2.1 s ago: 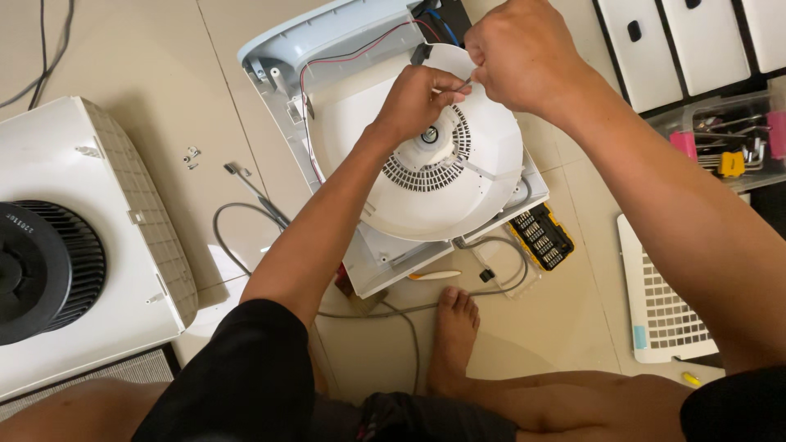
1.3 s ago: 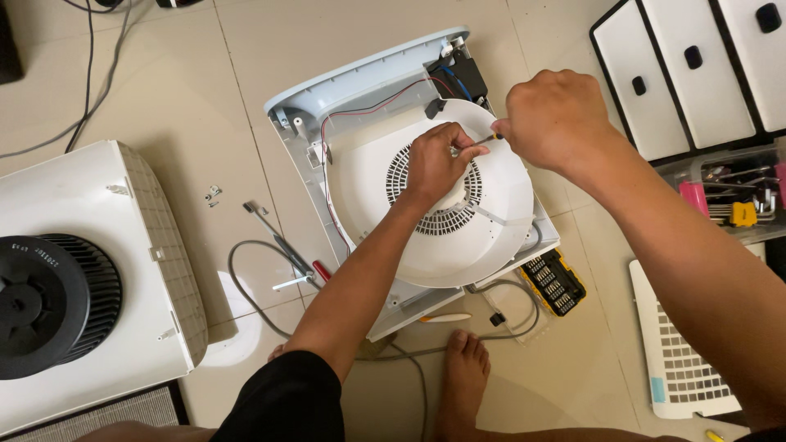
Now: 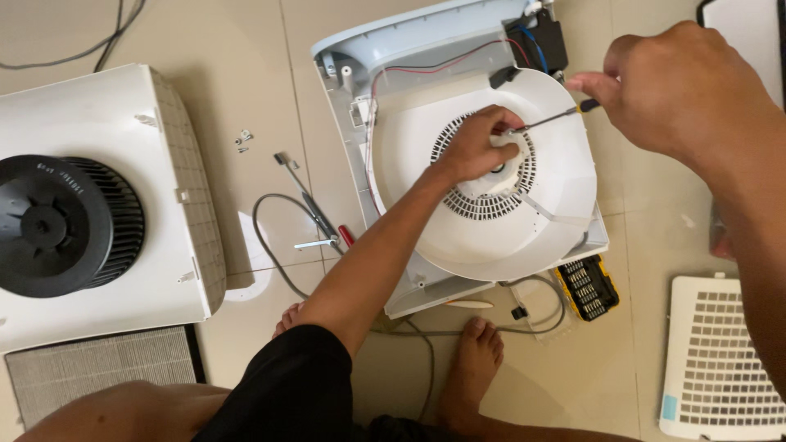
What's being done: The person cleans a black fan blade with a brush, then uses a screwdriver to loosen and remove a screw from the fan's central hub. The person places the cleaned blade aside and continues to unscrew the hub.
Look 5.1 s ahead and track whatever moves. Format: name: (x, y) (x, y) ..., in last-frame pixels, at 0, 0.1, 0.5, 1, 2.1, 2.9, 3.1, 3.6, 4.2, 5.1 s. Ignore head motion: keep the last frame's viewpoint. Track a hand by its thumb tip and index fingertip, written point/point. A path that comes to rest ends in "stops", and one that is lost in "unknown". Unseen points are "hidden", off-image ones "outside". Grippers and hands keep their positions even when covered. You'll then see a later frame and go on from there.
yellow and black screwdriver: (577, 109) (578, 109) (590, 114) (582, 112) (566, 116) (569, 114) (568, 116) (653, 85) (693, 100) (337, 198)
left hand: (516, 150)/(519, 129) (509, 151)/(515, 127) (496, 160)/(516, 134) (481, 142)/(503, 131) (510, 144)/(510, 136) (511, 148)/(511, 139) (511, 146)/(512, 139) (500, 127)/(499, 116) (520, 112)/(504, 109) (257, 151)/(256, 148)
right hand: (589, 94)/(619, 83) (594, 89)/(616, 77) (590, 100)/(622, 78) (588, 112)/(599, 99) (565, 125)/(581, 94) (581, 122)/(582, 103) (580, 116)/(591, 104) (675, 92)/(694, 76) (732, 99)/(748, 98) (346, 230)/(337, 203)

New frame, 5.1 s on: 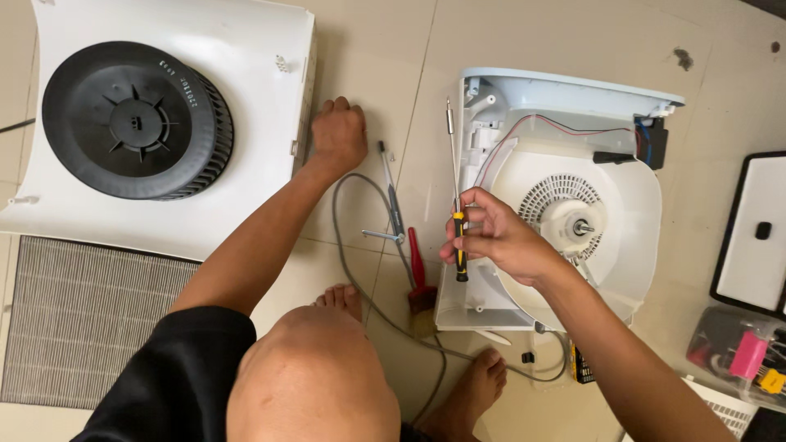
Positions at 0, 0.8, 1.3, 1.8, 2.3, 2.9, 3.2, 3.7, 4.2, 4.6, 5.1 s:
yellow and black screwdriver: (458, 211) (588, 113) (557, 91) (553, 89) (552, 80) (554, 68) (612, 129) (543, 279) (561, 278) (740, 314) (630, 304)
left hand: (355, 130)/(357, 127) (463, 103)/(478, 93) (469, 121)/(479, 90) (471, 120)/(478, 95) (476, 117)/(479, 92) (477, 118)/(485, 94) (505, 128)/(503, 115) (473, 226)/(476, 227) (489, 233)/(486, 223) (564, 243)/(556, 219) (557, 257)/(566, 203)
right hand: (457, 242)/(455, 215) (597, 121)/(600, 116) (575, 99)/(570, 92) (572, 96)/(570, 90) (572, 89)/(568, 84) (575, 79)/(570, 73) (626, 156)/(623, 142) (546, 293)/(541, 280) (556, 289)/(557, 278) (714, 321)/(723, 317) (643, 295)/(649, 290)

